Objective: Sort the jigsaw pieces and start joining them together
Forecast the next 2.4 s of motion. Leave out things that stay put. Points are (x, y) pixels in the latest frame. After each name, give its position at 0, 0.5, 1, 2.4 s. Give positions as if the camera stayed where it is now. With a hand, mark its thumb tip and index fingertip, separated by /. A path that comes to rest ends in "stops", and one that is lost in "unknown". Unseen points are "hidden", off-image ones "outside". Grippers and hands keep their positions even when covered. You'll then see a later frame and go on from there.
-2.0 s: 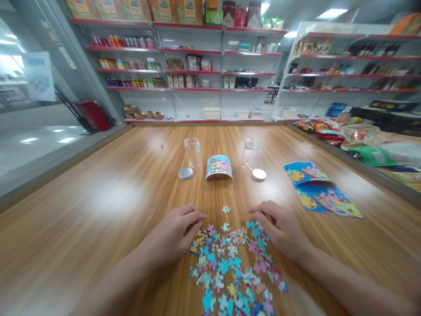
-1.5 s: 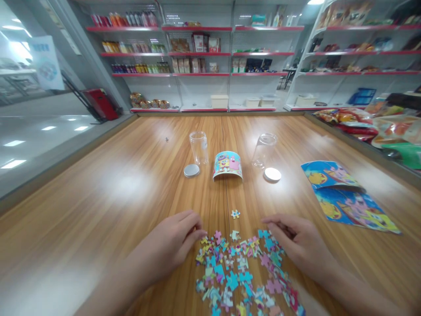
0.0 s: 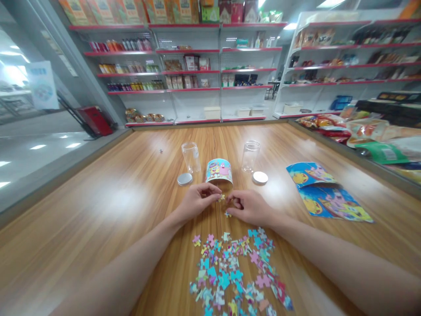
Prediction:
yellow patterned jigsaw piece: (222, 197) (229, 199) (233, 211) (232, 210)
left hand: (222, 195)/(220, 193) (223, 202)/(223, 201) (221, 208)/(224, 208) (223, 213)/(225, 209)
right hand: (229, 210)/(228, 205) (232, 196)/(234, 202) (235, 206)/(238, 209) (235, 215)/(233, 207)

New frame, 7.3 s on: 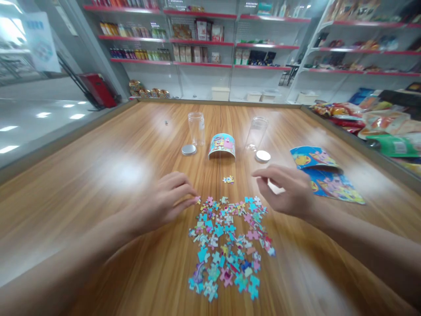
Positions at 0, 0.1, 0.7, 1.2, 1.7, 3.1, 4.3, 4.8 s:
pink and yellow jigsaw piece: (198, 200) (198, 200) (202, 205) hidden hidden (227, 185) (230, 189) (230, 185)
left hand: (194, 200)/(195, 197) (199, 205)/(201, 201) (203, 209)/(203, 207) (228, 176)/(228, 171) (224, 172)/(229, 169) (225, 181)/(225, 184) (224, 180)/(230, 182) (225, 180)/(231, 180)
right hand: (254, 178)/(250, 176) (250, 172)/(245, 172) (243, 171)/(237, 173) (231, 178)/(230, 177) (234, 182)/(231, 181) (232, 187)/(229, 184) (234, 189)/(230, 190) (232, 190)/(233, 186)

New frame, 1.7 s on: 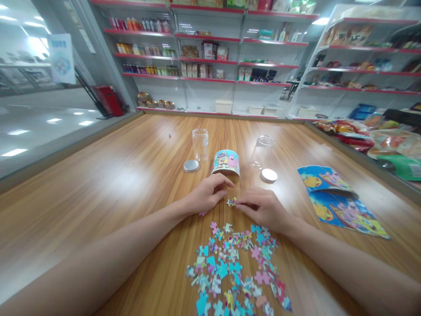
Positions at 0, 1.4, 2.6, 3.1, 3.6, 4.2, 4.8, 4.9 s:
left hand: (227, 192)/(233, 190) (229, 204)/(229, 207) (227, 203)/(234, 205) (229, 202)/(236, 202) (230, 203)/(235, 204) (228, 201)/(233, 202) (230, 205)/(234, 206) (230, 205)/(234, 206)
right hand: (239, 205)/(235, 204) (236, 211)/(233, 207) (239, 214)/(234, 214) (237, 214)/(237, 209) stops

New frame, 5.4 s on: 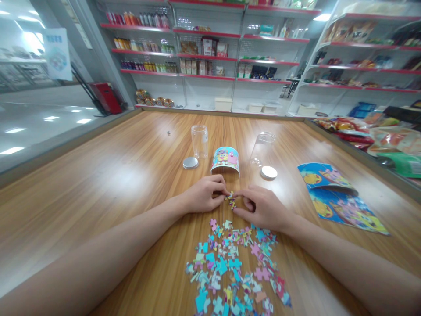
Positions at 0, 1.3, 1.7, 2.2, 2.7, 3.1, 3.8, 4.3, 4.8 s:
left hand: (225, 196)/(229, 198) (224, 201)/(230, 203) (226, 201)/(230, 203) (226, 201)/(229, 202) (227, 200)/(230, 202) (226, 200)/(231, 201) (222, 196)/(230, 200) (228, 198)/(232, 196) (222, 192)/(234, 189)
right hand: (237, 210)/(236, 201) (237, 209)/(241, 203) (233, 211)/(237, 207) (234, 212)/(238, 208) (235, 211)/(242, 211) (235, 211)/(244, 211) (235, 213)/(236, 208) (235, 218)/(237, 210) (243, 207)/(244, 206)

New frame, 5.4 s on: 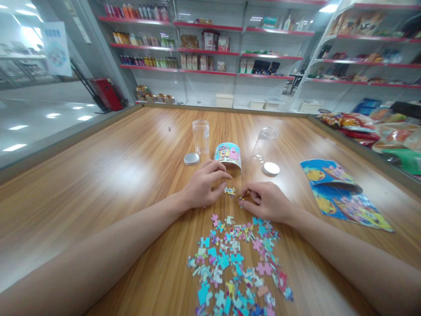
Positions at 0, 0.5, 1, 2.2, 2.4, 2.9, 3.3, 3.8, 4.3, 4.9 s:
pale blue and white jigsaw piece: (228, 190) (228, 190) (228, 190) (230, 191) (229, 191) (231, 192) (233, 194) stops
curled cartoon reference picture: (228, 154) (233, 161) (232, 161) (234, 156) stops
left hand: (226, 183)/(232, 178) (226, 185)/(228, 177) (226, 186)/(229, 178) (226, 190)/(233, 193) (225, 189)/(233, 191) (227, 192)/(233, 192) (231, 196)/(231, 195) (231, 198)/(230, 196) stops

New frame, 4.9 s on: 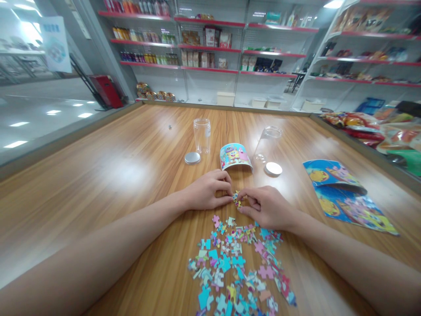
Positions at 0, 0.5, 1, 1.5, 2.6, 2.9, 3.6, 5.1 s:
pink and yellow jigsaw piece: (239, 203) (238, 204) (236, 205) (236, 205) (237, 205) (238, 204) (245, 201) (240, 216)
left hand: (233, 199)/(232, 198) (234, 200)/(232, 199) (231, 192)/(236, 190) (225, 189)/(235, 195) (217, 191)/(237, 199) (218, 190)/(239, 192) (220, 188)/(230, 197) (219, 188)/(233, 194)
right hand: (242, 209)/(239, 201) (242, 210)/(238, 205) (248, 198)/(244, 195) (246, 198)/(245, 197) (243, 199)/(244, 201) (239, 211)/(242, 204) (252, 203)/(243, 199) (247, 220)/(241, 215)

